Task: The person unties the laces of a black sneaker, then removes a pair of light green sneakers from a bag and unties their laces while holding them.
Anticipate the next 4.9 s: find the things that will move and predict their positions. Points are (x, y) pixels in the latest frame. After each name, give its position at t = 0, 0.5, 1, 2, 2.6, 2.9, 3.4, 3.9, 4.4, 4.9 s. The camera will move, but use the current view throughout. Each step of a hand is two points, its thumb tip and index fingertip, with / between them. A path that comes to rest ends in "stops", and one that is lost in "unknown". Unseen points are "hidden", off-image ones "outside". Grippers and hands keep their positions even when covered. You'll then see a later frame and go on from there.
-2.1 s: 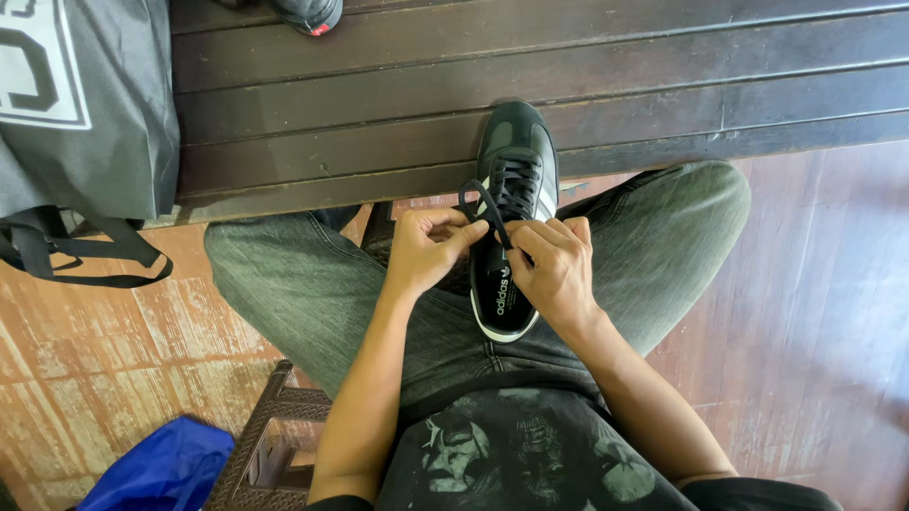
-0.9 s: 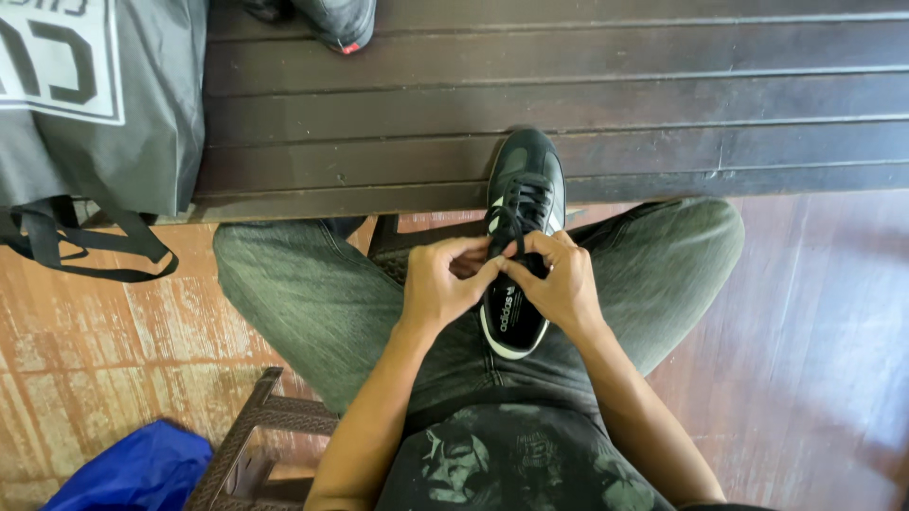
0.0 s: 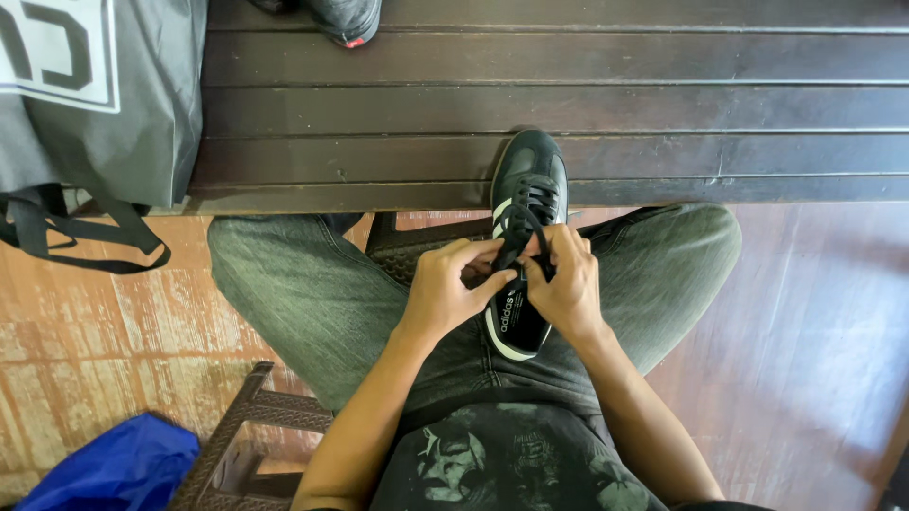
left hand: (513, 273)/(503, 241) (519, 280)/(504, 240) (522, 276)/(506, 238) (502, 234)/(501, 236) (513, 257)/(490, 223) (506, 240)/(501, 237) (513, 244)/(503, 242) (509, 237)/(499, 237) (475, 222)/(487, 242) (541, 313)/(505, 244)
right hand: (522, 262)/(532, 250) (527, 255)/(542, 249) (547, 260)/(557, 260) (530, 257)/(543, 266) (528, 259)/(554, 283) (525, 257)/(551, 282) (524, 259)/(542, 275) (520, 262)/(532, 256) (512, 263)/(525, 252) (546, 265)/(539, 271)

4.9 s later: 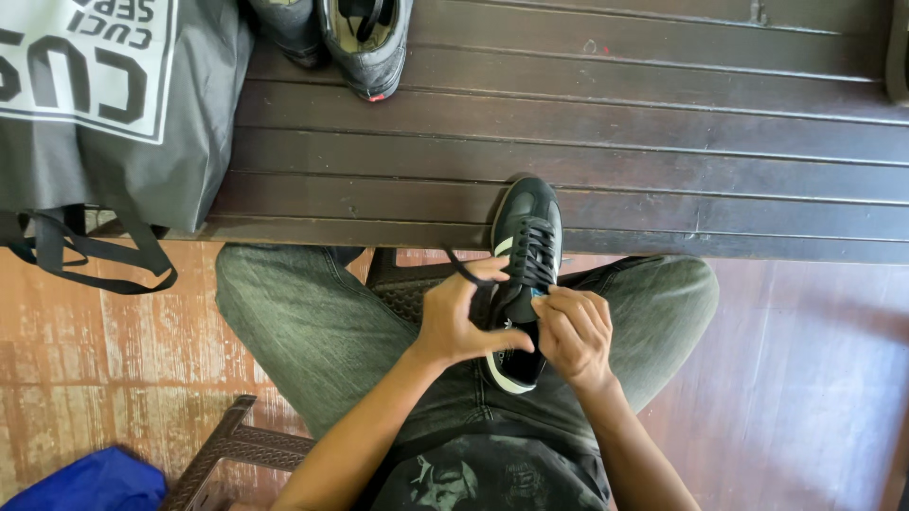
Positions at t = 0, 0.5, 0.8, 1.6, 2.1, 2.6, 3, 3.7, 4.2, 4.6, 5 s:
black sneaker with white stripes: (523, 275) (503, 200) (501, 193) (504, 220) (502, 201) (498, 209) (486, 217) (482, 229) (485, 226) (482, 224) (479, 219)
left hand: (536, 346)/(504, 281) (471, 223)/(479, 229) (457, 218)/(452, 223) (551, 178)/(531, 179) (518, 123)/(509, 126) (526, 132)/(521, 140) (508, 154)/(505, 157) (508, 162)/(498, 166) (489, 170)/(476, 135) (483, 164)/(471, 132) (475, 153)/(460, 126)
right hand: (540, 303)/(534, 308) (512, 225)/(521, 211) (517, 242)/(538, 221) (549, 138)/(545, 167) (512, 232)/(517, 214) (503, 225)/(487, 219) (474, 264)/(487, 239) (499, 177)/(502, 141) (507, 172)/(521, 129) (494, 174)/(491, 152) (501, 191)/(500, 171)

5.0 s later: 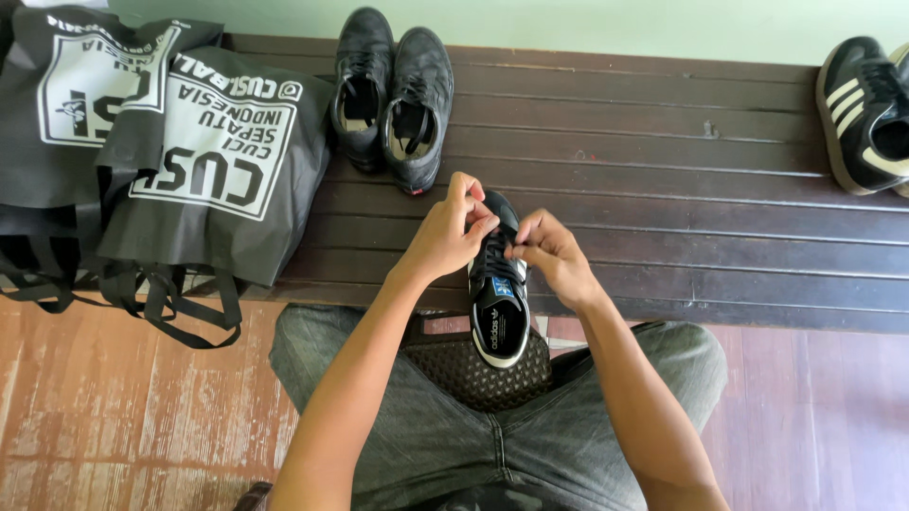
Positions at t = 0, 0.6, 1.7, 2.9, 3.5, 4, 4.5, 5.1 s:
left hand: (493, 223)/(481, 204) (490, 247)/(472, 226) (421, 265)/(401, 262) (479, 285)/(473, 278) (462, 307)/(466, 290) (479, 270)/(485, 274) (483, 282)/(480, 254) (484, 271)/(481, 263)
right hand: (514, 253)/(513, 237) (533, 254)/(524, 257) (597, 260)/(598, 263) (519, 294)/(530, 295) (528, 304)/(534, 319) (515, 254)/(506, 259) (501, 271)/(503, 255) (495, 272)/(481, 257)

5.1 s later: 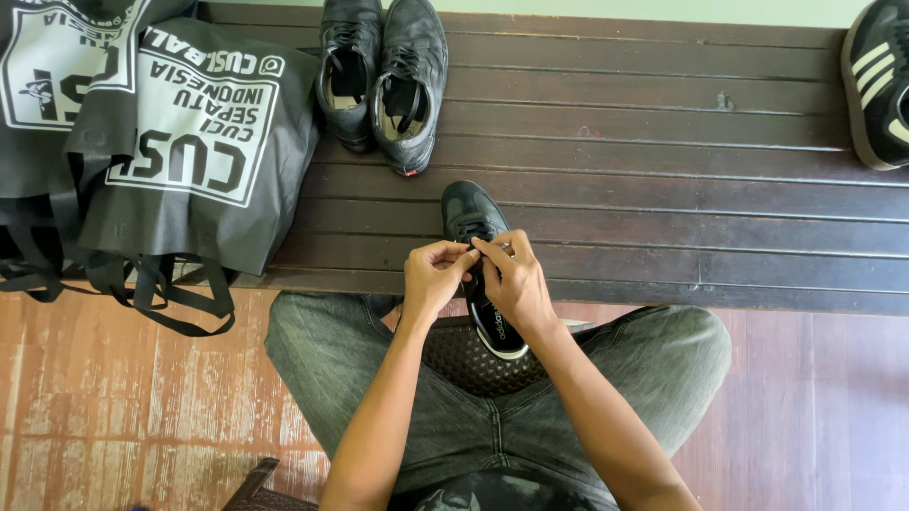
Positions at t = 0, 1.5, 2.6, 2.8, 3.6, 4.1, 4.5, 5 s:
black sneaker with white stripes: (483, 267) (485, 268) (494, 272) (499, 273) (764, 94) (848, 56) (839, 46) (839, 46)
left hand: (480, 256)/(477, 248) (455, 253)/(456, 258) (480, 303)/(483, 255) (482, 296)/(479, 257) (547, 265)/(527, 234) (544, 260)/(526, 232) (545, 259)/(527, 232) (547, 250)/(532, 222)
right hand: (491, 257)/(477, 242) (501, 283)/(496, 283) (509, 297)/(503, 297) (506, 305)/(524, 297) (733, 209)/(773, 195) (833, 155)/(870, 127) (823, 151)/(865, 132) (713, 213)/(754, 193)

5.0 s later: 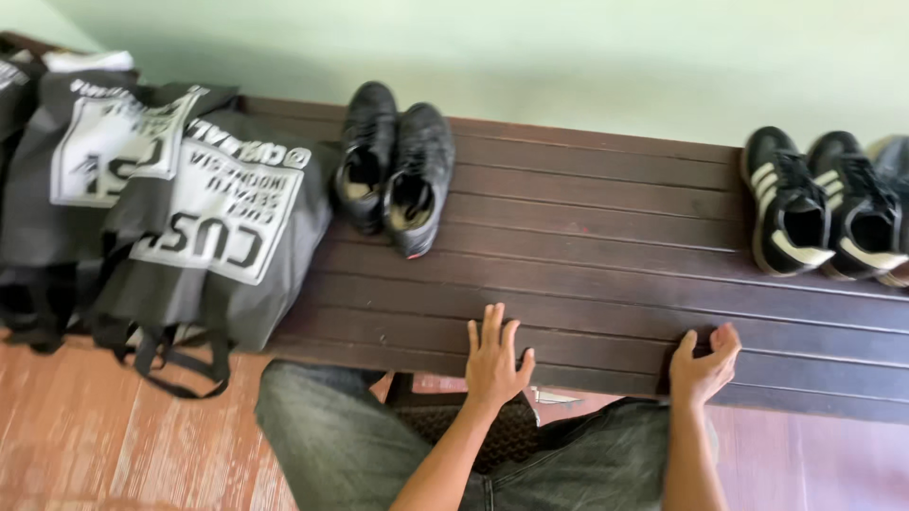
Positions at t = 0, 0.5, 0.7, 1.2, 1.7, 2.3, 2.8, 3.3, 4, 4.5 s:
black tote bag with white logo: (216, 227) (216, 227) (216, 227) (216, 227) (244, 200) (268, 238) (275, 257) (293, 259) (279, 259) (279, 259)
light green sneaker: hidden hidden hidden hidden hidden (263, 362) (266, 378) (226, 406) (249, 416) (217, 430)
light green sneaker: hidden hidden hidden hidden hidden (318, 329) (333, 365) (346, 384) (317, 410) (471, 400)
left hand: (528, 350)/(517, 322) (452, 330)/(439, 311) (261, 333)/(225, 333) (250, 275)/(232, 264) (262, 281)/(254, 279) (264, 341)/(250, 346) (267, 387)/(260, 368) (298, 483)/(270, 429) (263, 397)/(232, 377) (212, 461)/(185, 485)
right hand: (690, 334)/(728, 322) (583, 309)/(598, 299) (569, 311)/(583, 307) (562, 318)/(572, 310) (556, 312)/(566, 306) (331, 409)/(364, 337) (346, 339)/(357, 306) (368, 361)/(389, 385) (333, 471)/(350, 451) (520, 496)/(535, 488)

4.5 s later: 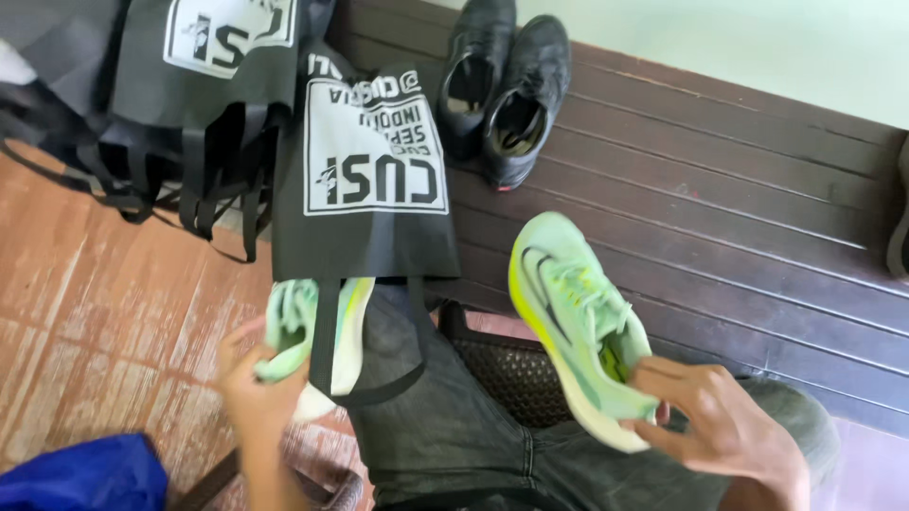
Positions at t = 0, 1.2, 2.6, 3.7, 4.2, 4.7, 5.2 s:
light green sneaker: (313, 324) (620, 250) (576, 304) (594, 311) (606, 308) stops
light green sneaker: (579, 324) (712, 290) (678, 287) (680, 286) (677, 283) (689, 285) (693, 289)
left hand: (308, 351)/(285, 369) (593, 305)/(562, 263) (529, 341)/(516, 303) (567, 355)/(548, 346) (682, 374)/(635, 281) (690, 354)/(647, 260) (668, 365)/(630, 266)
right hand: (623, 421)/(638, 416) (701, 322)/(749, 291) (582, 357)/(594, 361) (721, 335)/(721, 303) (698, 358)/(713, 349) (671, 367)/(673, 372) (677, 372)/(686, 366)

